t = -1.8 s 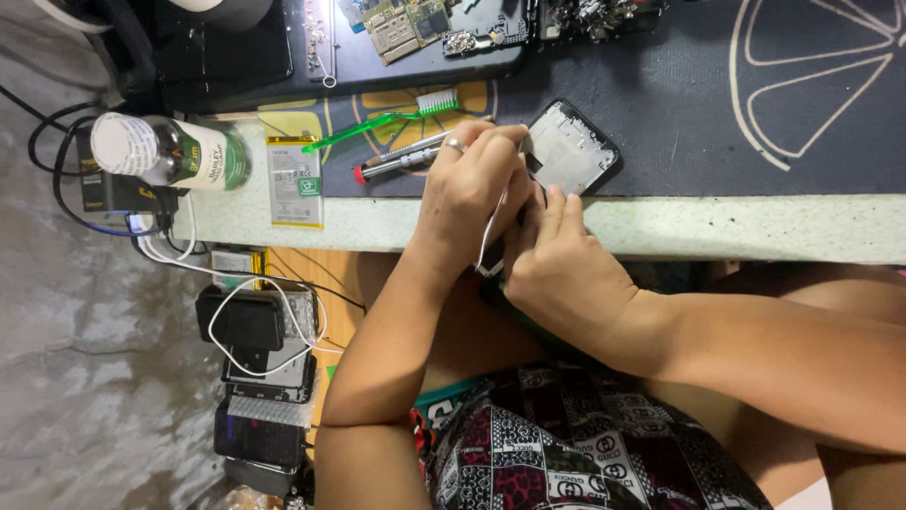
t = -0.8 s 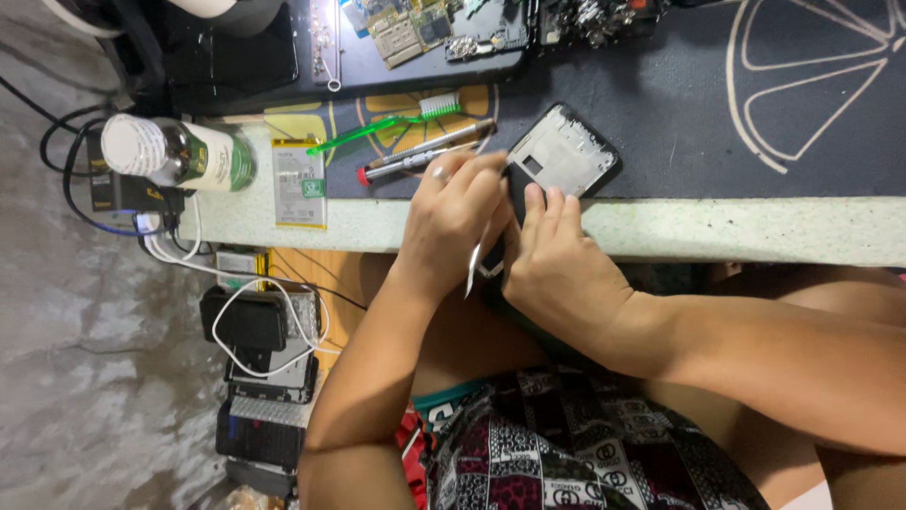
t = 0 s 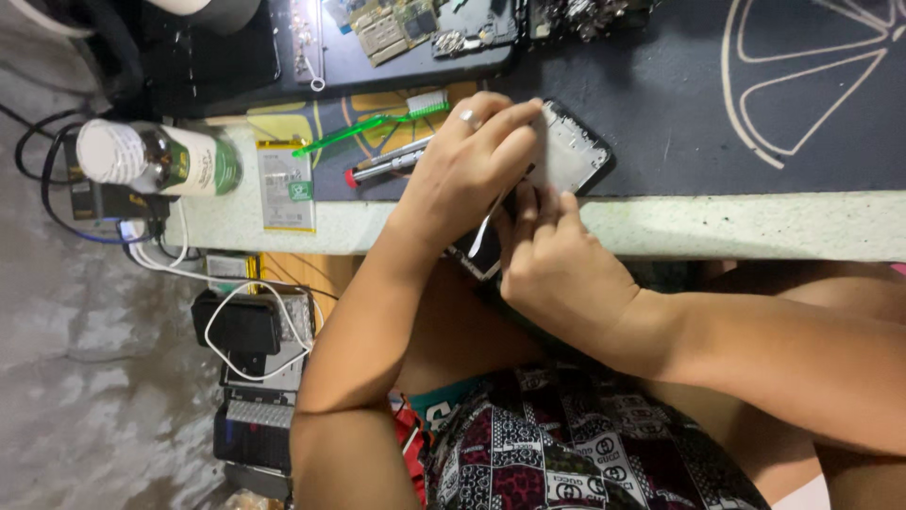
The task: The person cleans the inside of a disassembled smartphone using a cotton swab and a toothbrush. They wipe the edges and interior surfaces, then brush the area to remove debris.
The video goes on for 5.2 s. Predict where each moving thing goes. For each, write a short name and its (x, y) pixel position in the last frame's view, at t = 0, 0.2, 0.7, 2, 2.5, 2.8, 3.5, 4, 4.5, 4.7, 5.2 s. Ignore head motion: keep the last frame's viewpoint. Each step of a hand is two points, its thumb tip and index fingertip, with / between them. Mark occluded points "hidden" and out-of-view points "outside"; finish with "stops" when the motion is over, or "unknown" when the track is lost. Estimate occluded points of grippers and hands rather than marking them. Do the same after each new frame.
disassembled smartphone frame: (537, 186) (539, 181) (542, 180) (548, 190) (553, 182) (551, 187) (541, 185) (545, 182) (541, 217) stops
thin metal pry tool: (495, 207) (493, 203) (487, 200) (485, 215) (503, 200) (505, 199) (502, 186) (492, 188) (498, 222) (502, 207) (490, 210)
left hand: (522, 161)/(521, 141) (522, 161)/(516, 144) (524, 151)/(513, 142) (523, 143)/(515, 151) (535, 150)/(527, 148) (542, 141)/(530, 140) (540, 129)/(531, 121) (537, 127)/(540, 109) (523, 167)/(515, 152) (527, 151)/(511, 156) (518, 149)/(511, 151)
right hand: (526, 250)/(519, 193) (526, 250)/(517, 192) (526, 253)/(518, 195) (566, 115)/(562, 101) (573, 110)/(576, 111) (564, 107)/(574, 114) (667, 53)/(680, 58) (533, 257)/(515, 197) (544, 294)/(524, 229) (535, 286)/(508, 217) (536, 257)/(522, 206)

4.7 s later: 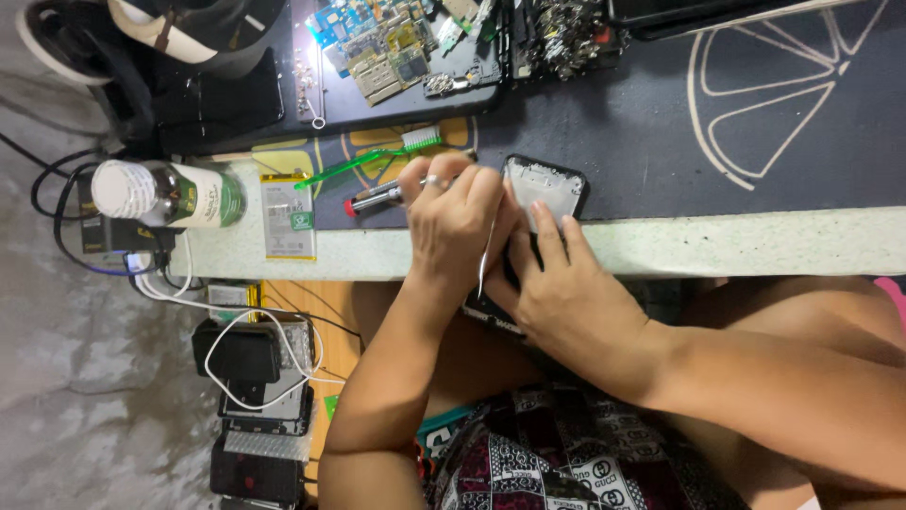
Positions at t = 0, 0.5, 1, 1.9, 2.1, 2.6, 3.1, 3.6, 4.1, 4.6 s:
thin metal pry tool: (490, 238) (478, 241) (474, 230) (475, 227) (464, 227) (480, 234) (451, 262) (455, 324) (464, 326) (471, 327)
left hand: (511, 186)/(497, 191) (504, 184)/(496, 186) (518, 186)/(509, 181) (516, 185)/(499, 190) (513, 184)/(497, 189) (526, 193)/(510, 196) (508, 209)/(493, 208) (484, 266)/(472, 269) (488, 271)/(478, 273) (490, 274)/(482, 274)
right hand: (523, 311)/(496, 247) (523, 284)/(509, 236) (529, 291)/(513, 239) (528, 285)/(513, 241) (528, 284)/(514, 242) (529, 284)/(514, 239) (534, 280)/(514, 233) (536, 282)/(505, 223) stops

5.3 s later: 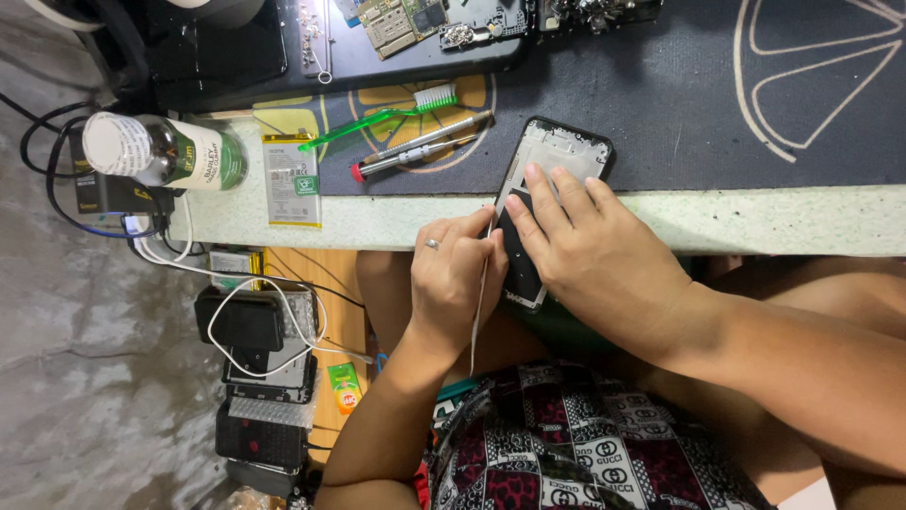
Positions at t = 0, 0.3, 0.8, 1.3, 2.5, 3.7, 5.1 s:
thin metal pry tool: (480, 300) (486, 292) (497, 256) (503, 219) (481, 268) (486, 280) (494, 268)
left hand: (499, 230)/(488, 237) (499, 225)/(490, 224) (510, 196)/(504, 183) (523, 166)/(518, 145) (504, 209)/(492, 216) (506, 226)/(496, 223) (513, 212)/(506, 200)
right hand: (544, 248)/(518, 191) (543, 249)/(519, 192) (548, 249)/(528, 194) (550, 258)/(530, 201) (539, 253)/(520, 196) (535, 325)/(514, 202) (536, 324)/(520, 201)

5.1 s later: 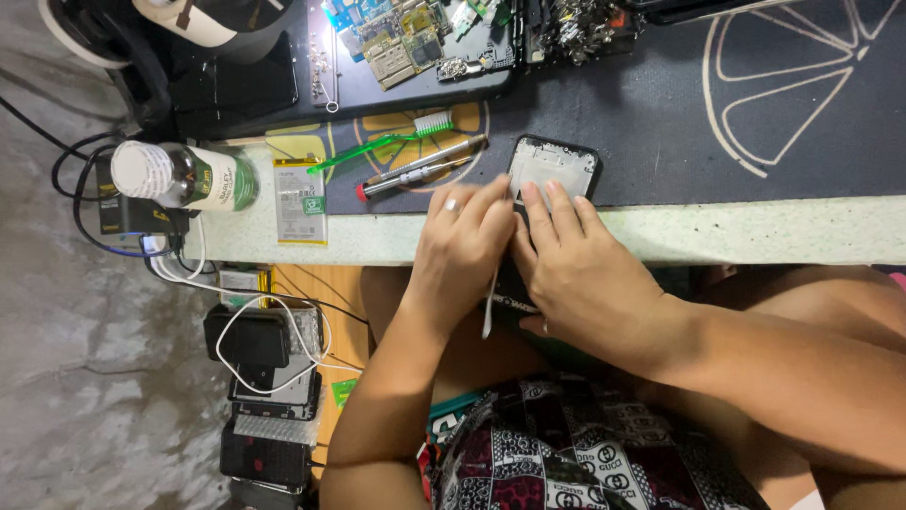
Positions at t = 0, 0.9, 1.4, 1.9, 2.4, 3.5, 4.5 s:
disassembled smartphone frame: (541, 227) (543, 240) (544, 239) (548, 241) (547, 239) (542, 236) (570, 215)
thin metal pry tool: (495, 273) (448, 244) (475, 250) (493, 254) (495, 255) (505, 254) (485, 246)
left hand: (512, 220)/(506, 208) (484, 183)/(471, 189) (502, 193)/(495, 189) (505, 198)/(501, 187) (506, 197)/(500, 193) (509, 199)/(502, 182) (504, 188)/(501, 185)
right hand: (536, 327)/(519, 210) (554, 314)/(514, 246) (554, 303)/(516, 237) (573, 331)/(520, 245) (562, 313)/(523, 242) (549, 301)/(542, 252) (579, 314)/(547, 218)

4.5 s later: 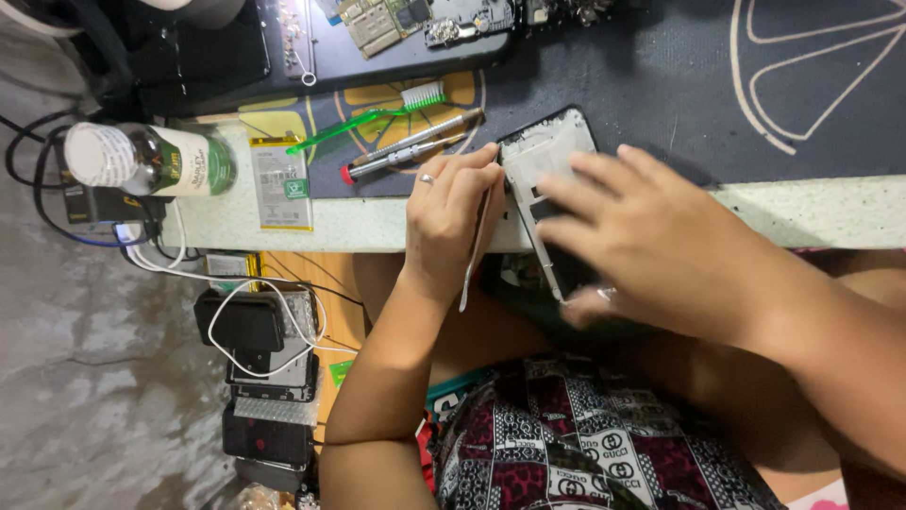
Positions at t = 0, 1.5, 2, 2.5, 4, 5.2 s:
disassembled smartphone frame: (569, 203) (563, 189) (571, 196) (585, 182) (588, 184) (597, 182)
thin metal pry tool: (478, 238) (474, 239) (476, 239) (475, 250) (455, 242) (497, 230)
left hand: (498, 175)/(493, 172) (488, 172)/(479, 173) (491, 173)/(486, 169) (495, 187)/(490, 185) (490, 187)/(481, 181) (515, 178)/(514, 163)
right hand: (579, 308)/(544, 207) (523, 228)/(521, 126) (535, 227)/(525, 131) (561, 220)/(524, 142) (561, 221)/(528, 139) (568, 222)/(530, 138)

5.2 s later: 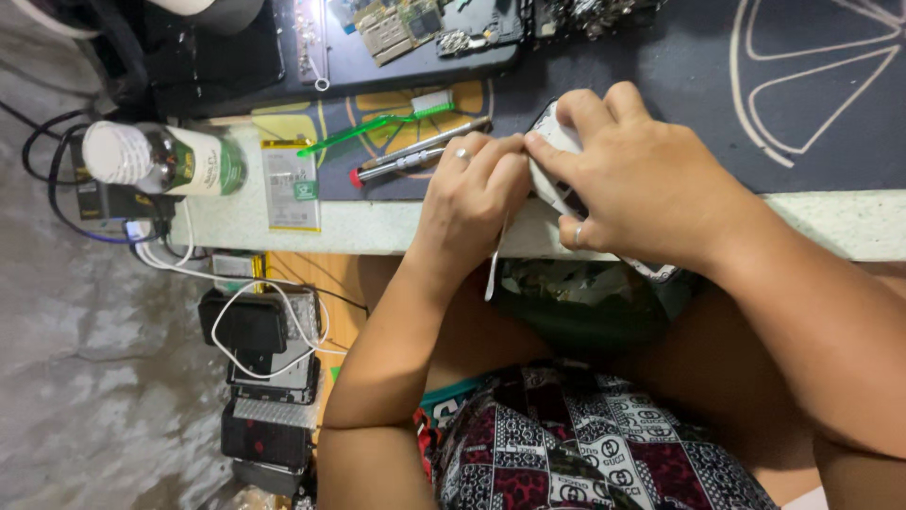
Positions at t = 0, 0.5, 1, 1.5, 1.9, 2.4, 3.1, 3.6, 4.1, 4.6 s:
thin metal pry tool: (500, 234) (491, 248) (493, 250) (484, 262) (412, 231) (456, 244) (485, 247) (481, 251) (475, 253) (474, 261)
left hand: (519, 183)/(518, 168) (511, 191)/(509, 178) (513, 189)/(512, 177) (503, 203)/(499, 195) (469, 188)/(459, 183) (493, 194)/(484, 191) (515, 187)/(511, 175) (504, 196)/(503, 181) (504, 202)/(504, 183) (502, 206)/(501, 190)
right hand: (571, 227)/(534, 144) (570, 226)/(535, 144) (573, 227)/(536, 142) (577, 221)/(540, 163) (570, 219)/(544, 162) (563, 226)/(533, 179) stops

